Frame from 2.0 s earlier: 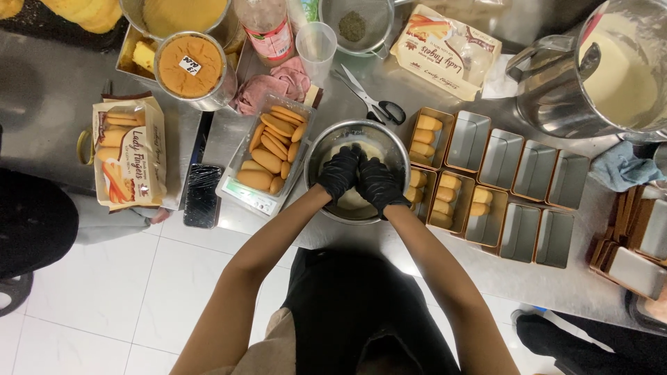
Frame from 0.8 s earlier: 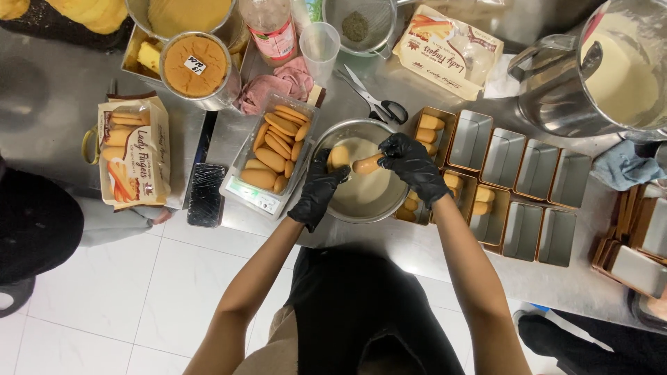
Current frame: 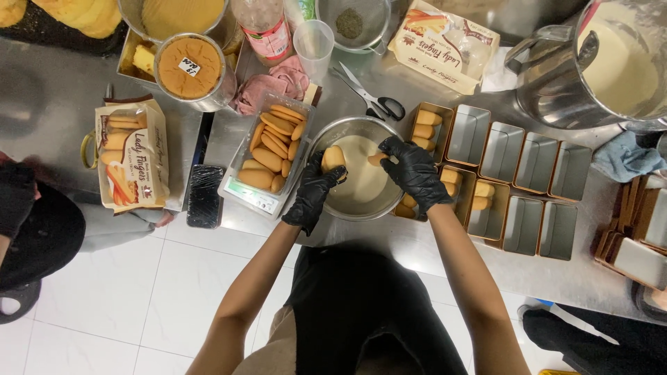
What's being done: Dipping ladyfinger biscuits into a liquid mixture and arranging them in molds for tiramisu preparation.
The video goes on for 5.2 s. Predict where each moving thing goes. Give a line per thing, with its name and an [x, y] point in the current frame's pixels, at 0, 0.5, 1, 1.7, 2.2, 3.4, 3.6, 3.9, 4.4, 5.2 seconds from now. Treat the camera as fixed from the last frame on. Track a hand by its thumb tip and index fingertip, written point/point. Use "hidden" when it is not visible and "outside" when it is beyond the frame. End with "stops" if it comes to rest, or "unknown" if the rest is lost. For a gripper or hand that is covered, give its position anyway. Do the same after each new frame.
ladyfinger biscuit: [378, 159] [368, 154] [369, 155] [394, 160] [478, 222] hidden hidden [476, 216] stops
ladyfinger biscuit: [335, 157] [333, 157] [332, 157] [337, 159] [334, 159] [338, 160] [346, 161] [374, 164] [408, 161] hidden
ladyfinger biscuit: [326, 164] [324, 163] [324, 164] [330, 164] [330, 163] [333, 164] [341, 166] [363, 168] [343, 169] [343, 172]
left hand: [343, 170]/[336, 155] [342, 170]/[334, 155] [341, 170]/[334, 156] [343, 173]/[338, 157] [340, 174]/[333, 156] [344, 174]/[337, 158] [350, 175]/[344, 156] [372, 182]/[367, 162] [343, 175]/[345, 163] [338, 180]/[339, 165]
right hand: [383, 161]/[385, 147] [381, 168]/[380, 154] [384, 167]/[388, 158] [406, 166]/[420, 155] [486, 219]/[496, 217] [474, 214]/[472, 215] [482, 197]/[481, 194] [376, 176]/[380, 156] [411, 166]/[412, 151] [481, 220]/[478, 215]

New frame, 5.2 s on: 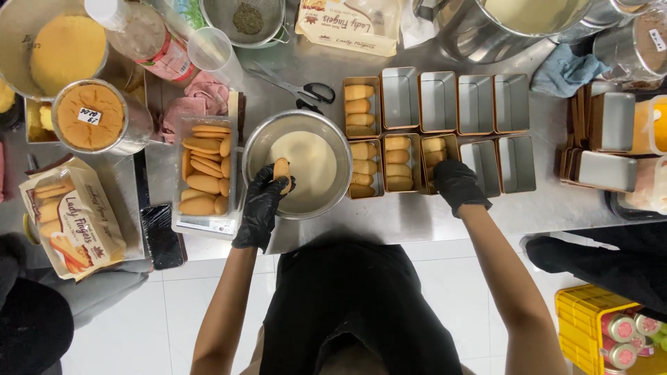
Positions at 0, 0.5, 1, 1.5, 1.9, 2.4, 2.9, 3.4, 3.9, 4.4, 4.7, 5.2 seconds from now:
ladyfinger biscuit: [281, 174] [282, 173] [284, 173] [291, 165] [317, 163] [439, 130] [468, 153] [472, 153] [453, 154] stops
left hand: [285, 182]/[283, 167] [285, 181]/[284, 167] [290, 180]/[289, 168] [299, 170]/[294, 158] [321, 169]/[319, 158] [290, 184]/[285, 164] [232, 170]/[224, 155] [207, 201]/[186, 178] [219, 191]/[221, 154] [234, 160]/[236, 169] [216, 175]/[223, 162] [296, 147]/[305, 143]
right hand: [443, 176]/[439, 172] [439, 179]/[435, 176] [440, 178]/[437, 177] [435, 182]/[440, 179] [372, 168]/[366, 152] [459, 131]/[462, 118] [476, 155]/[479, 147] [477, 166]/[475, 159] [421, 161]/[420, 148] [425, 167]/[425, 153] [429, 166]/[428, 152] [325, 183]/[323, 145]

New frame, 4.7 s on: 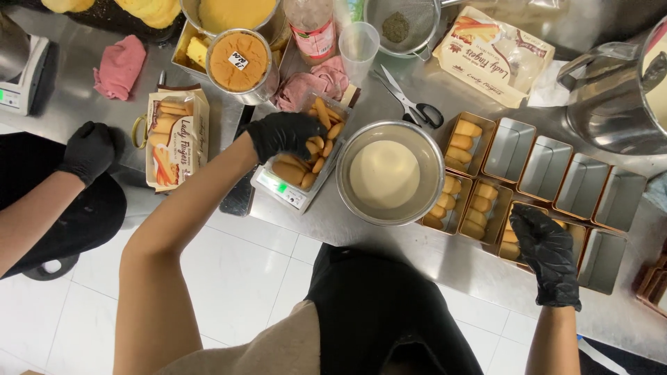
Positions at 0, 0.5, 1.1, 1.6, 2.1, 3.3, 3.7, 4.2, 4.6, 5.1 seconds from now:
ladyfinger biscuit: hidden [392, 176] [377, 186] [367, 193] hidden [391, 187] stops
ladyfinger biscuit: hidden [411, 171] [404, 180] [405, 165] [407, 153] hidden hidden hidden hidden [395, 174]
ladyfinger biscuit: hidden hidden [381, 158] [367, 145] [364, 151] stops
left hand: [314, 150]/[323, 141] [393, 154]/[400, 153] [387, 165]/[388, 155] [365, 151]/[365, 139] [361, 156]/[361, 145] stops
right hand: [513, 222]/[517, 209] [416, 198]/[427, 163] [407, 176]/[407, 162] [374, 193]/[384, 171] [386, 179]/[393, 160] [373, 173]/[380, 151] [367, 176]/[377, 160] [384, 167]/[383, 163] [387, 188]/[384, 168] [392, 179]/[392, 169]

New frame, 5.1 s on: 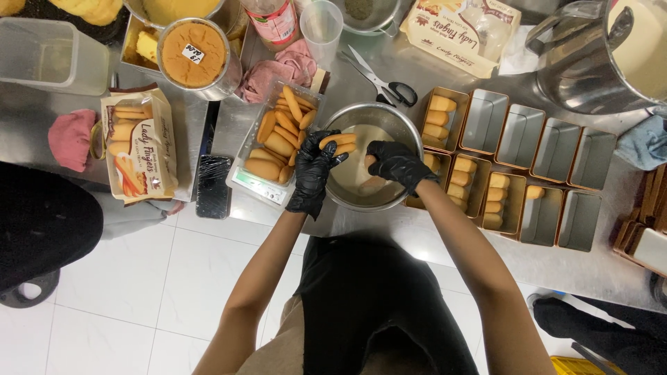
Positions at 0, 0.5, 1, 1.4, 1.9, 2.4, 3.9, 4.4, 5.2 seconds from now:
ladyfinger biscuit: [372, 184] [372, 184] [372, 184] [360, 182] [364, 154] [356, 158] hidden [511, 159] [535, 211]
ladyfinger biscuit: [371, 161] [372, 158] [370, 147] [370, 138] stops
right hand: [371, 166]/[371, 155] [377, 158]/[371, 150] [379, 152]/[373, 139] [358, 181]/[357, 169] [365, 166]/[364, 150] [371, 159]/[364, 145] [399, 151]/[399, 139] [513, 170]/[516, 157] [526, 219]/[522, 215]

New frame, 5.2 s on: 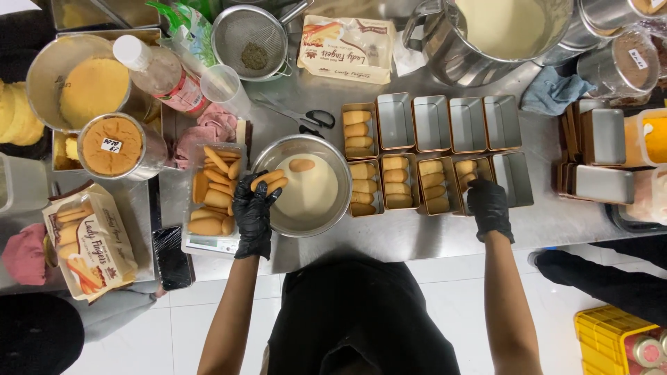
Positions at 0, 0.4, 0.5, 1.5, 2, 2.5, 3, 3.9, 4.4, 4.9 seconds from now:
ladyfinger biscuit: [301, 165] [301, 165] [301, 165] [303, 169] [319, 164] [315, 166] [315, 163] [308, 175] [478, 181] [465, 192]
right hand: [472, 187]/[468, 185] [473, 186]/[469, 179] [466, 179]/[462, 168] [304, 173]/[303, 165] [315, 168]/[327, 162] [314, 162]/[329, 157] [312, 171]/[324, 162] [327, 179]/[316, 162] [475, 182]/[477, 169] [467, 190]/[470, 187]

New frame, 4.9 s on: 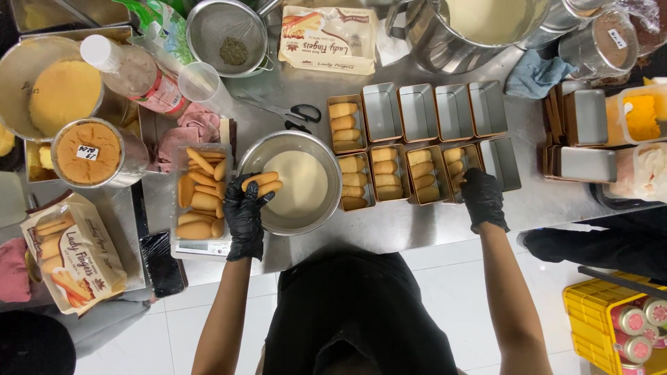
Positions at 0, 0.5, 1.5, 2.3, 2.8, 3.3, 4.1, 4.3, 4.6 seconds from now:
ladyfinger biscuit: [269, 187] [268, 188] [269, 189] [270, 189] [276, 189] [290, 196] [286, 179] [294, 184] [288, 184]
ladyfinger biscuit: [261, 179] [260, 179] [260, 180] [261, 181] [270, 178] [274, 176] [260, 180] stops
left hand: [253, 184]/[253, 176] [252, 184]/[253, 176] [255, 185]/[254, 177] [254, 186]/[254, 177] [262, 182]/[263, 175] [279, 178]/[274, 169] [260, 184]/[253, 176] stops
right hand: [461, 178]/[464, 175] [454, 178]/[458, 178] [456, 164]/[461, 156] [456, 182]/[451, 159] [459, 175]/[456, 153] [342, 187]/[333, 173] [299, 191]/[288, 170] [299, 191]/[286, 168] [294, 185]/[288, 170]

